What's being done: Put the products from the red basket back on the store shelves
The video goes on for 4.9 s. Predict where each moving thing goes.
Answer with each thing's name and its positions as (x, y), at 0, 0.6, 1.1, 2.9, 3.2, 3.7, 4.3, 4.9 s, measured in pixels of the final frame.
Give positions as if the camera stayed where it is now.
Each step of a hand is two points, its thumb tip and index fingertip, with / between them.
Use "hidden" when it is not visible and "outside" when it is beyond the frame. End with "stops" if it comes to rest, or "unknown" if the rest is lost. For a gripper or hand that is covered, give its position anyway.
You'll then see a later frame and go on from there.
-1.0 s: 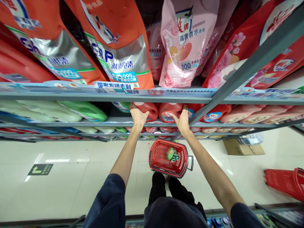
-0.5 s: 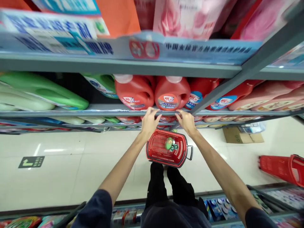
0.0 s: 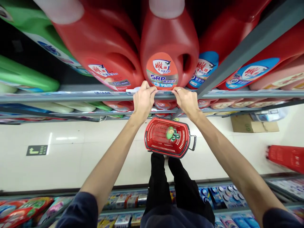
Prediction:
green detergent bottle with gold cap: (170, 133) (170, 133) (170, 133) (161, 135) (159, 158) hidden hidden hidden
red SRP detergent jug with white cap: (169, 52) (169, 52) (170, 52) (166, 63) stops
left hand: (158, 91)/(156, 92) (158, 92)/(156, 91) (172, 62)/(141, 23) (156, 170)/(156, 167) (150, 178)/(151, 172) outside/(69, 215) unknown
right hand: (172, 91)/(173, 91) (171, 94)/(174, 91) (174, 65)/(204, 25) (162, 140)/(164, 139) (164, 162)/(167, 154) unknown

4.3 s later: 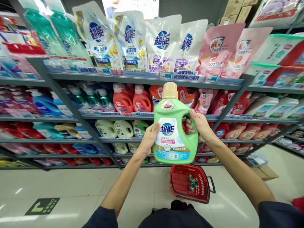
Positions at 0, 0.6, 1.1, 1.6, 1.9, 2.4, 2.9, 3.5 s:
green detergent bottle with gold cap: (173, 129) (171, 144) (162, 134) (160, 129) stops
left hand: (158, 122)/(165, 125) (169, 146)/(162, 138) (160, 137)/(155, 129) (159, 131)/(154, 126) (159, 129)/(154, 123) (159, 129)/(153, 124) (157, 132)/(153, 128) (158, 134)/(152, 130)
right hand: (190, 110)/(190, 120) (176, 143)/(176, 140) (170, 135)/(168, 131) (167, 129)/(166, 127) (166, 127)/(166, 125) (167, 126)/(165, 123) (167, 131)/(166, 129) (162, 135)/(166, 135)

